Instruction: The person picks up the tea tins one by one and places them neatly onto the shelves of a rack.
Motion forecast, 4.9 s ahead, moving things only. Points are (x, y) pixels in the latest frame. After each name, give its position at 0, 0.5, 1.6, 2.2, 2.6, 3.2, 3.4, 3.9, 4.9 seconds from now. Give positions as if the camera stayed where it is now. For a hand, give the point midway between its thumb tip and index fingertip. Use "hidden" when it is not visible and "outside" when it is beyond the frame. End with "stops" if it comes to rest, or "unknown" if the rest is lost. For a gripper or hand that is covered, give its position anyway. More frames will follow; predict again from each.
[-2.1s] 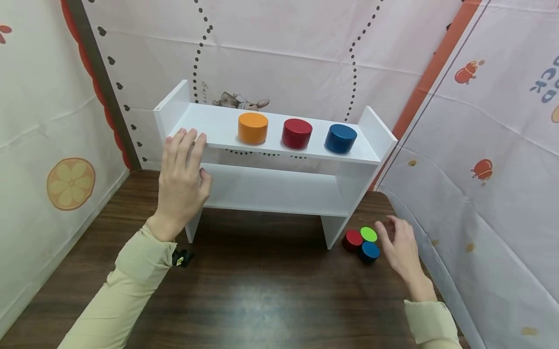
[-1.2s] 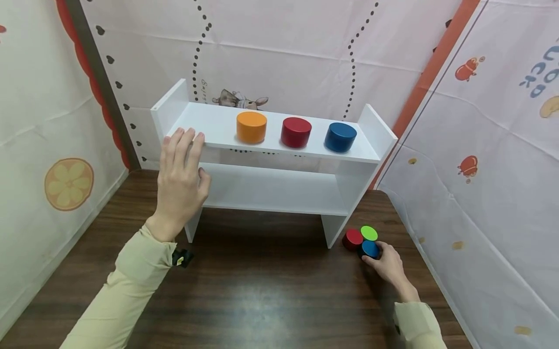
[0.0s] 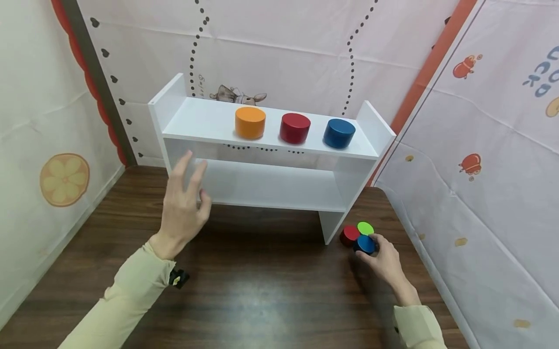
small blue tea tin: (365, 246) (362, 234) (339, 216) (320, 200) (306, 191) (283, 183) (276, 182) (259, 188) (258, 189)
left hand: (198, 176) (205, 206) stops
right hand: (362, 245) (359, 234) (334, 215) (316, 200) (302, 191) (278, 182) (272, 181) (254, 187) (357, 235)

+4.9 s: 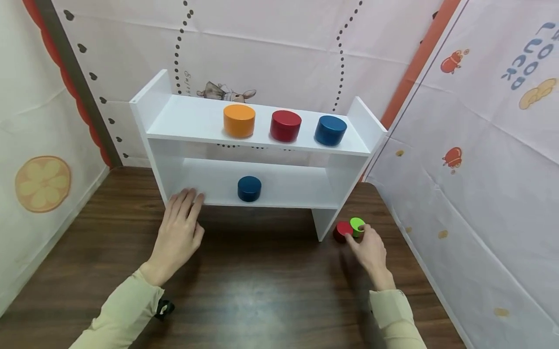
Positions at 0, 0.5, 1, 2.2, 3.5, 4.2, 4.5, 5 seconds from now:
small red tea tin: (342, 232) (342, 230) (341, 233) (344, 226) (288, 193) (281, 190) stops
right hand: (350, 231) (339, 234) (339, 235) (341, 227) (283, 193) (277, 190) (283, 191) (339, 205)

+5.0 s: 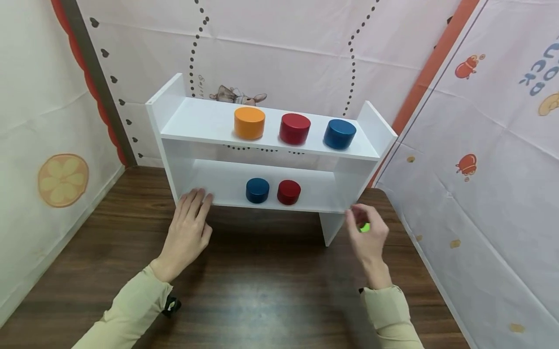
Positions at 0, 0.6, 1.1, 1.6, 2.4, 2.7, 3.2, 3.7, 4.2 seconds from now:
small lime green tea tin: (365, 229) (365, 229) (365, 230) (364, 231) (360, 231) (360, 227) (363, 220) (356, 217) (333, 202)
right hand: (347, 209) (370, 216) (363, 224) (363, 230) (358, 230) (357, 227) (359, 220) (350, 218) (329, 203)

